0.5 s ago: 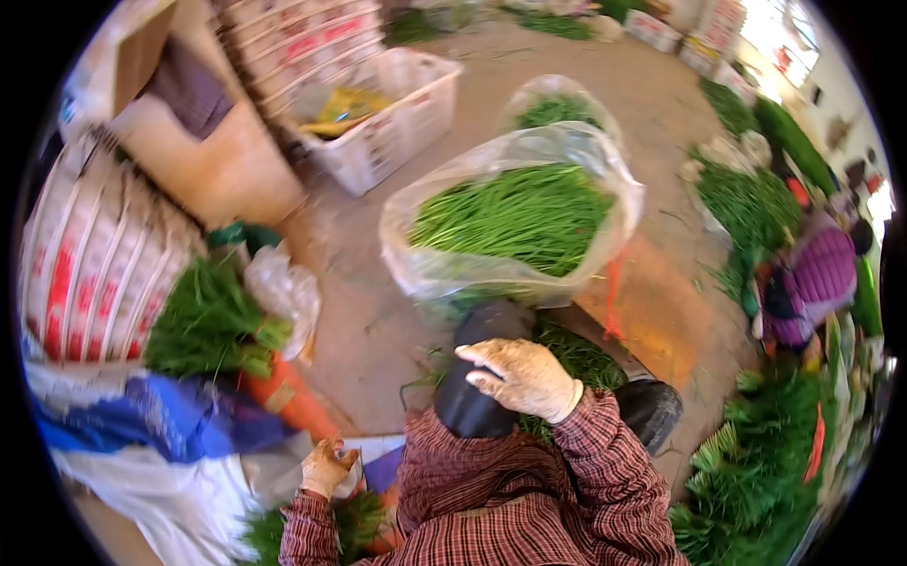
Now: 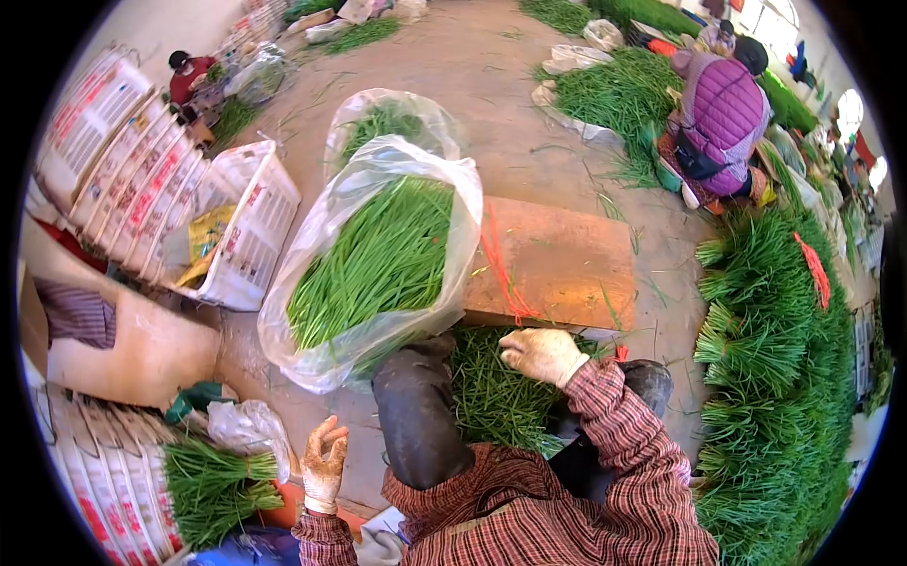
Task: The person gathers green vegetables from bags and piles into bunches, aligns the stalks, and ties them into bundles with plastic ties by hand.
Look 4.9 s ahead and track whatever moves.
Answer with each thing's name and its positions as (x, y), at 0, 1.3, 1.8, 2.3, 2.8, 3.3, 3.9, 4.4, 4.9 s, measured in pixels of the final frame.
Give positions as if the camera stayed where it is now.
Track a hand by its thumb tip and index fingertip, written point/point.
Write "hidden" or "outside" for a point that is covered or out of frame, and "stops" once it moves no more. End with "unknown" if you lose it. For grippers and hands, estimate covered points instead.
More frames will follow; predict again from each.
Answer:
bunch of green chives: hidden hidden hidden hidden (346, 320) (331, 260) (314, 270) (301, 263) (332, 261)
left hand: (343, 439)/(331, 420) (351, 364)/(332, 336) (362, 395)/(357, 390) (360, 399)/(351, 393) (352, 398)/(344, 393) (278, 363)/(267, 354) (318, 292)/(290, 266) (335, 272)/(310, 253) (326, 282)/(299, 256)
right hand: (505, 356)/(507, 343) (504, 262)/(508, 252) (339, 327)/(304, 313) (349, 334)/(315, 310) (350, 326)/(333, 318) (348, 282)/(340, 247) (368, 293)/(343, 242) (292, 282)/(284, 269) (410, 290)/(400, 237)

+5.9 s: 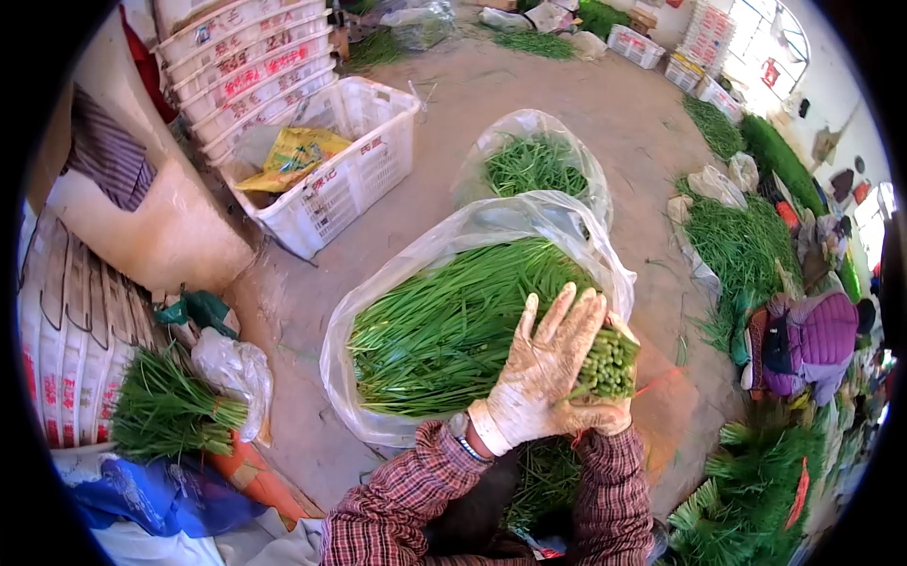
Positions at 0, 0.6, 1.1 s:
bunch of green chives: (602, 364) (825, 407) (574, 523)
left hand: (614, 418)/(599, 303) (679, 536)/(821, 272) (577, 523)/(578, 513)
right hand: (594, 372)/(606, 314) (737, 490)/(813, 336) (586, 499)/(599, 478)

